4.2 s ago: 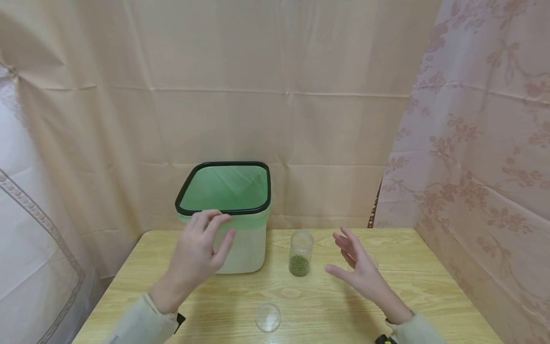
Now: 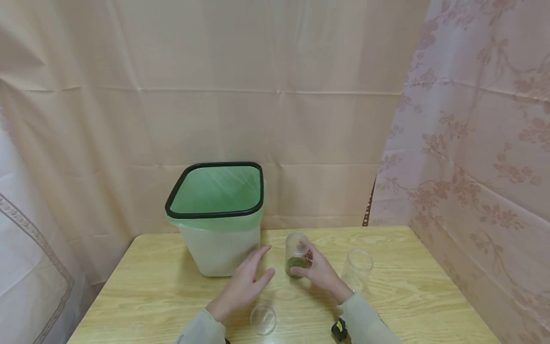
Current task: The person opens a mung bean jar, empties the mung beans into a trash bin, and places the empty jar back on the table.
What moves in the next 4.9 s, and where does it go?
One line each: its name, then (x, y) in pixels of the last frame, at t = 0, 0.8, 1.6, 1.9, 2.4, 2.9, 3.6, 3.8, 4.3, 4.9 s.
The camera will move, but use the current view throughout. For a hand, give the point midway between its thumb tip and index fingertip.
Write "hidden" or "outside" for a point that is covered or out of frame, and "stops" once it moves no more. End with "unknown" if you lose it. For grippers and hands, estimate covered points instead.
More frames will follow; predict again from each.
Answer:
clear jar with mung beans: (297, 257) (296, 257) (296, 261) (295, 264) (293, 267) (292, 272) (293, 279) (292, 280) stops
clear round jar lid: (297, 243) (294, 244) (285, 251) (282, 255) (278, 261) (276, 266) (275, 277) (275, 278) stops
left hand: (273, 257) (277, 250) (281, 254) (283, 256) (283, 258) (284, 264) (283, 276) (283, 277) stops
right hand: (296, 253) (294, 253) (293, 261) (292, 264) (291, 267) (289, 275) (289, 281) (289, 282) stops

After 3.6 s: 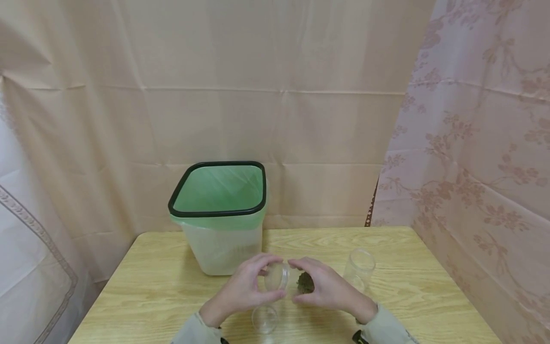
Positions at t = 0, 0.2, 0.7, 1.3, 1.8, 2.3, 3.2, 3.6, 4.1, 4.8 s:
clear jar with mung beans: (295, 279) (294, 280) (294, 282) (292, 284) (292, 285) stops
left hand: (286, 276) (285, 276) (284, 279) (282, 279) (282, 281) (284, 287) stops

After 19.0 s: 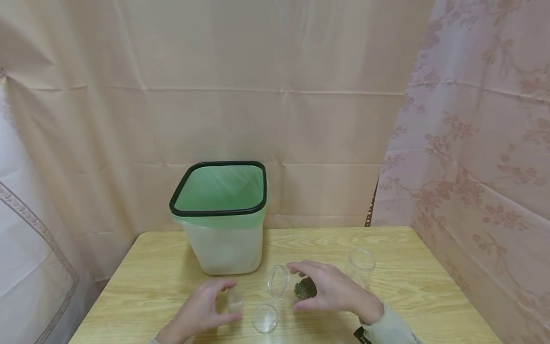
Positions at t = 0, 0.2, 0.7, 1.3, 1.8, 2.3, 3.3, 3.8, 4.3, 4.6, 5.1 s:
clear jar with mung beans: (295, 286) (295, 285) (299, 285) (299, 283) (298, 282) (296, 281) (297, 281) (299, 279) (296, 266) (296, 258) (295, 245)
clear round jar lid: (235, 300) (234, 303) (235, 305) (232, 306) (230, 314) stops
left hand: (239, 299) (239, 302) (240, 304) (236, 305) (231, 313) (230, 317) (230, 316) (226, 312) (220, 301) (213, 295) (206, 270)
right hand: (290, 286) (291, 286) (295, 286) (295, 284) (294, 281) (293, 282) (294, 282) (296, 279) (293, 267) (293, 258) (293, 245)

